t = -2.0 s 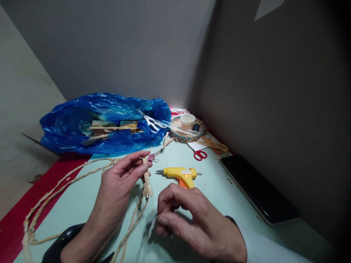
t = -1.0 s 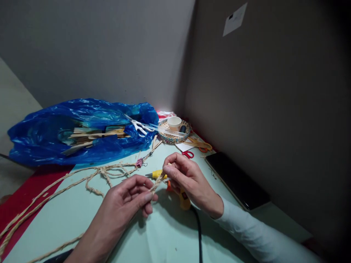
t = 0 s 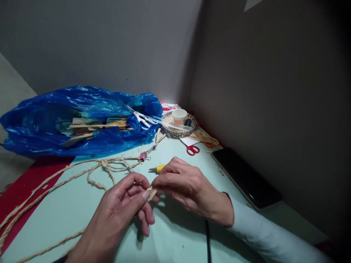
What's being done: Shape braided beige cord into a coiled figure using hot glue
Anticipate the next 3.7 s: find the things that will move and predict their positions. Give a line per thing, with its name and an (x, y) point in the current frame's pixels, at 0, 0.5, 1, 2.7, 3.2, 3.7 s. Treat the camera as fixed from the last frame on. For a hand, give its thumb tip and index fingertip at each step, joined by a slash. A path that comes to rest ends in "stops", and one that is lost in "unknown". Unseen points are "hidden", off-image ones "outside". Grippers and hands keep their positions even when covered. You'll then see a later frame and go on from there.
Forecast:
braided beige cord: (152, 194) (154, 193) (156, 193) (165, 187) (164, 180) hidden
left hand: (152, 186)/(149, 191) (157, 194)/(154, 199) (157, 190)/(153, 195) unknown
right hand: (158, 194)/(151, 189) (157, 192)/(154, 195) (159, 194)/(157, 197) (162, 174)/(163, 173) (176, 155)/(168, 157) (193, 153)/(187, 156)

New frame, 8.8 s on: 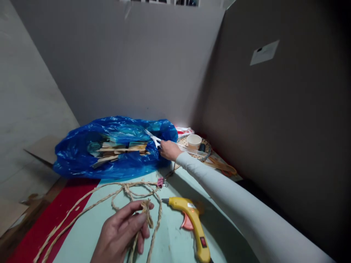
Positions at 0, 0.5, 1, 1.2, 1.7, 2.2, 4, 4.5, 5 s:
braided beige cord: hidden hidden hidden (141, 205) (141, 206) (149, 214) outside (122, 242) (147, 204)
white-handled scissors: (155, 140) (154, 140) (161, 125) (169, 146) (178, 204) (178, 225) (161, 196) (211, 163) (179, 149)
right hand: (158, 151)/(159, 146) (156, 148)/(159, 143) (157, 134)/(156, 131) (171, 159)/(171, 148) (183, 220)/(179, 198) (191, 255)/(180, 228) (173, 193)/(167, 186) (205, 168)/(205, 160) (178, 153)/(179, 146)

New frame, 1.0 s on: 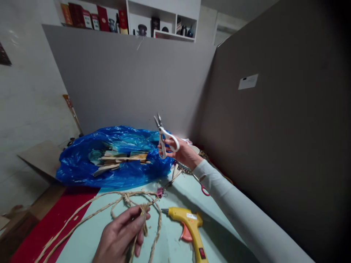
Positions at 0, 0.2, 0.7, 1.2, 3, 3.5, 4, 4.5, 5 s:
braided beige cord: hidden (144, 211) (144, 212) (152, 220) outside (128, 245) (150, 211) (150, 219) (148, 214)
white-handled scissors: (164, 136) (173, 156) (181, 208) (180, 228) (167, 198) (209, 173) (179, 159) (173, 159) (178, 164)
right hand: (160, 144)/(159, 141) (174, 167)/(173, 158) (184, 227)/(180, 206) (192, 262)/(181, 236) (175, 199)/(170, 192) (204, 177)/(204, 170) (178, 162)/(179, 156) (172, 162)/(173, 156) (198, 224)/(210, 236)

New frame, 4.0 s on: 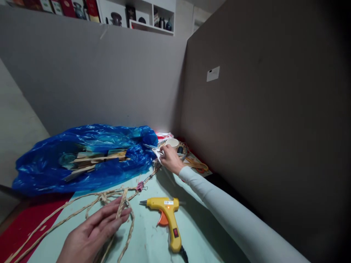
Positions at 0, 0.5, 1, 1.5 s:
braided beige cord: (121, 205) (123, 213) (121, 208) (117, 212)
left hand: (125, 211)/(123, 204) (132, 212)/(122, 210) (129, 216)/(119, 212) (124, 218)/(118, 209)
right hand: (157, 156)/(159, 150) (152, 157)/(153, 151) (173, 209)/(184, 217) (173, 226)/(175, 227)

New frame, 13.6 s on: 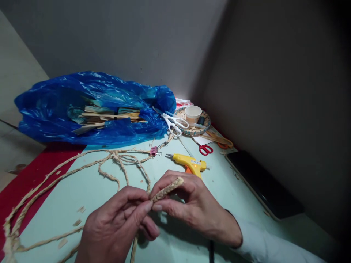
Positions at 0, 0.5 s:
braided beige cord: (161, 194) (170, 191)
left hand: (152, 199)/(150, 205) (161, 208)/(153, 220)
right hand: (150, 207)/(151, 204) (162, 203)/(165, 205)

